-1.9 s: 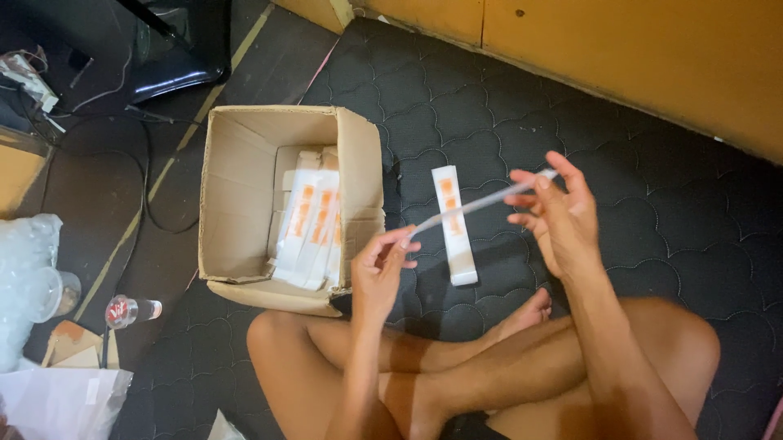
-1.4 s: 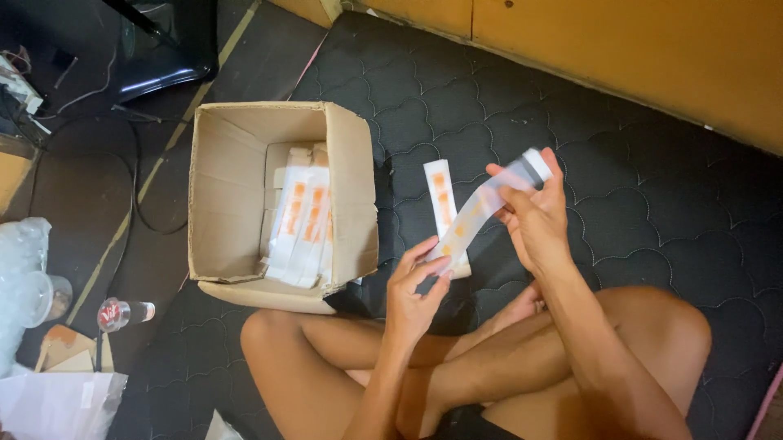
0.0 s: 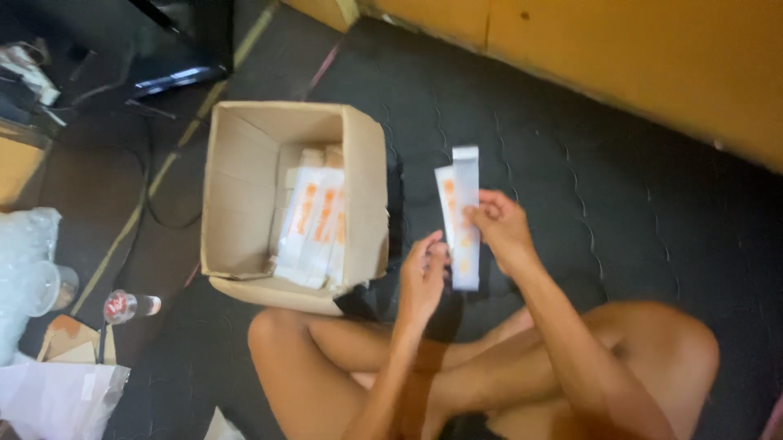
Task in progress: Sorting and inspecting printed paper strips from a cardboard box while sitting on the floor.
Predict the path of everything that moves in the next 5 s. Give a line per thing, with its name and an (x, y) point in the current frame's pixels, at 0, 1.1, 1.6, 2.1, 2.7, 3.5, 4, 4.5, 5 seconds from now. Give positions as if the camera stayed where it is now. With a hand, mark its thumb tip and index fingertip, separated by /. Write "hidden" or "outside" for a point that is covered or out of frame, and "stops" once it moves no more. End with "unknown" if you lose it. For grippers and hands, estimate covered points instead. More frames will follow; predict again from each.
translucent strip with orange print: (465, 220) (458, 207) (468, 208) (469, 210) (477, 196) (464, 207) (453, 219) (464, 214) (459, 216)
left hand: (441, 249)/(440, 235) (438, 232)/(440, 223) (431, 201)/(423, 191) (438, 197)/(426, 185) (442, 234)/(441, 220) (435, 239)/(442, 225) (431, 211)/(434, 178) (441, 216)/(430, 203) (445, 218)/(432, 196)
right hand: (465, 211)/(470, 197) (470, 208)/(471, 199) (479, 202)/(479, 196) (480, 206)/(480, 201) (488, 203)/(492, 197) (530, 197)/(544, 170) (474, 241)/(464, 242) (463, 219)/(470, 208) (470, 228)/(472, 221)

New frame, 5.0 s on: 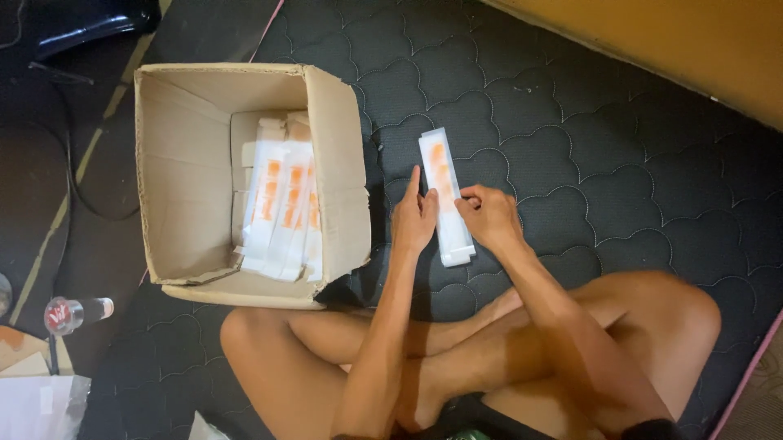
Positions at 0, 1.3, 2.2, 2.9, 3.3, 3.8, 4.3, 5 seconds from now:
stack of white strips with orange print: (443, 202) (445, 201) (427, 216) (436, 287) (443, 263) (453, 247) (455, 219) (443, 207)
left hand: (432, 194)/(416, 169) (432, 191)/(418, 172) (373, 153)/(387, 140) (448, 201)/(446, 186) (454, 235)/(454, 221) (456, 261)/(466, 266) (453, 249)/(463, 248) (426, 208)/(418, 195)
right hand: (459, 203)/(460, 195) (452, 207)/(455, 203) (440, 238)/(430, 241) (457, 218)/(447, 216) (468, 207)/(462, 201) (475, 183)/(472, 179) (460, 193)/(459, 186) (454, 197)/(451, 188)

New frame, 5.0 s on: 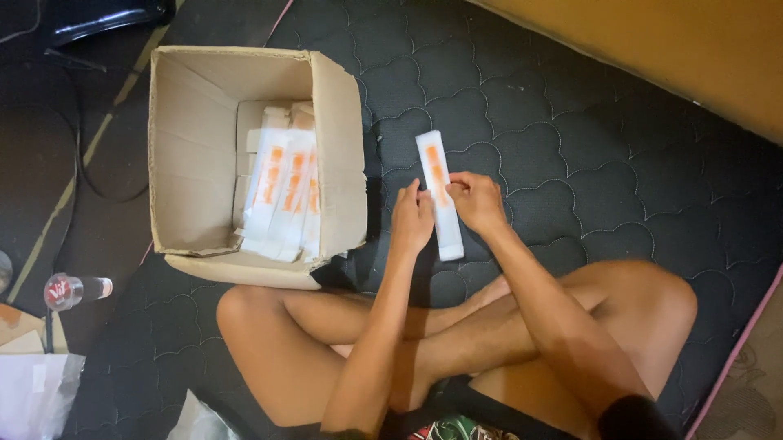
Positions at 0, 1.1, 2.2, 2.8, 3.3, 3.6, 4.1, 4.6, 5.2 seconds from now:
translucent strip with orange print: hidden hidden (322, 176) (280, 144) (446, 228) (441, 203) (434, 199) (430, 192) (453, 219)
left hand: (423, 194)/(416, 183) (432, 192)/(417, 169) (326, 205)/(324, 204) (283, 176)/(285, 168) (435, 250)/(434, 234) (401, 224)/(397, 215) (386, 213)/(373, 196) (422, 211)/(395, 175) (443, 225)/(439, 234)
right hand: (451, 187)/(448, 178) (462, 183)/(457, 172) (326, 239)/(341, 179) (379, 214)/(385, 166) (505, 181)/(495, 181) (516, 170)/(504, 170) (517, 175)/(505, 177) (504, 184)/(497, 182) (535, 171)/(521, 167)

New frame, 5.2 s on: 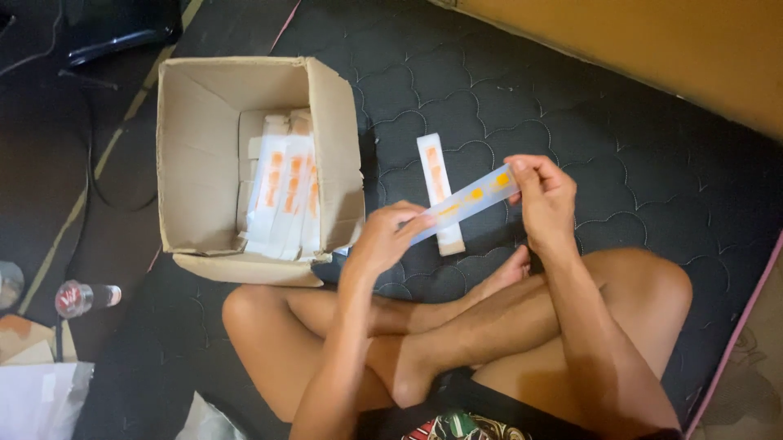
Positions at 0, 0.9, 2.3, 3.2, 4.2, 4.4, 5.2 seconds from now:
translucent strip with orange print: (445, 211) (467, 203) (423, 222) (441, 195) (431, 197) (437, 228) (413, 215)
left hand: (436, 217)/(433, 227) (413, 209)/(421, 200) (447, 205)/(437, 183) (381, 217)/(377, 197) (354, 211)/(367, 199) (372, 210)/(387, 204) (343, 187)/(348, 177)
right hand: (521, 161)/(508, 159) (428, 217)/(427, 224) (481, 191)/(470, 186) (519, 165)/(510, 156) (508, 176)/(500, 164) (487, 181)/(483, 166) (471, 228)/(466, 242)

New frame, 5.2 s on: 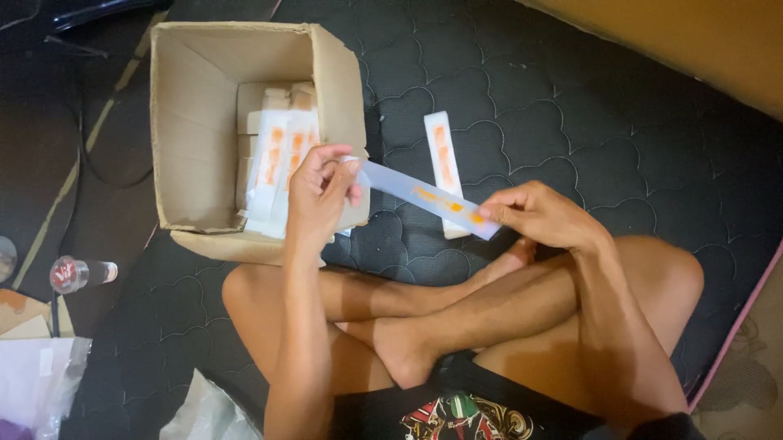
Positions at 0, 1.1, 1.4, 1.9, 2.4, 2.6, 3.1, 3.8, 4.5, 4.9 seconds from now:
translucent strip with orange print: (422, 196) (450, 203) (479, 181) (474, 172) (476, 191) (477, 178) (450, 176) (457, 173) (468, 168) (468, 170)
left hand: (351, 164)/(355, 154) (450, 196)/(451, 209) (412, 204)/(414, 220) (388, 196)/(392, 188) (421, 202)/(428, 194) (389, 200)/(395, 192) (363, 196)/(371, 191) (375, 196)/(383, 189) (380, 188)/(389, 180) (383, 194)/(390, 180)
right hand: (482, 211)/(476, 225) (492, 162)/(489, 164) (550, 136)/(545, 138) (554, 136)/(548, 141) (437, 200)/(429, 189) (489, 166)/(476, 163) (523, 151)/(511, 144) (528, 147)/(517, 142) (539, 143)/(529, 142) (541, 142)/(530, 141)

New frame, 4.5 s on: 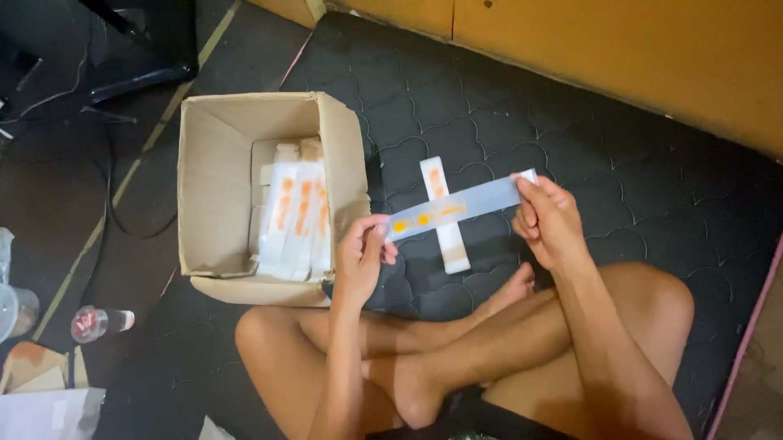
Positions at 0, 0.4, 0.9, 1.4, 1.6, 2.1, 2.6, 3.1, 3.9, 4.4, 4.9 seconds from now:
left hand: (380, 227)/(388, 220) (383, 233)/(389, 219) (380, 233)/(386, 223) (381, 231)/(387, 222) (381, 231)/(390, 224) (385, 233)/(392, 224) (430, 224)/(411, 185) (420, 233)/(421, 240) (393, 217)/(402, 218) (401, 225)/(412, 222) (378, 223)/(388, 224)
right hand: (522, 181)/(512, 180) (522, 180)/(512, 179) (518, 181)/(509, 181) (522, 181)/(512, 182) (525, 181)/(515, 183) (518, 190)/(515, 176) (502, 197)/(498, 193) (532, 180)/(529, 175) (513, 193)/(476, 191) (461, 215)/(459, 239) (500, 191)/(496, 192)

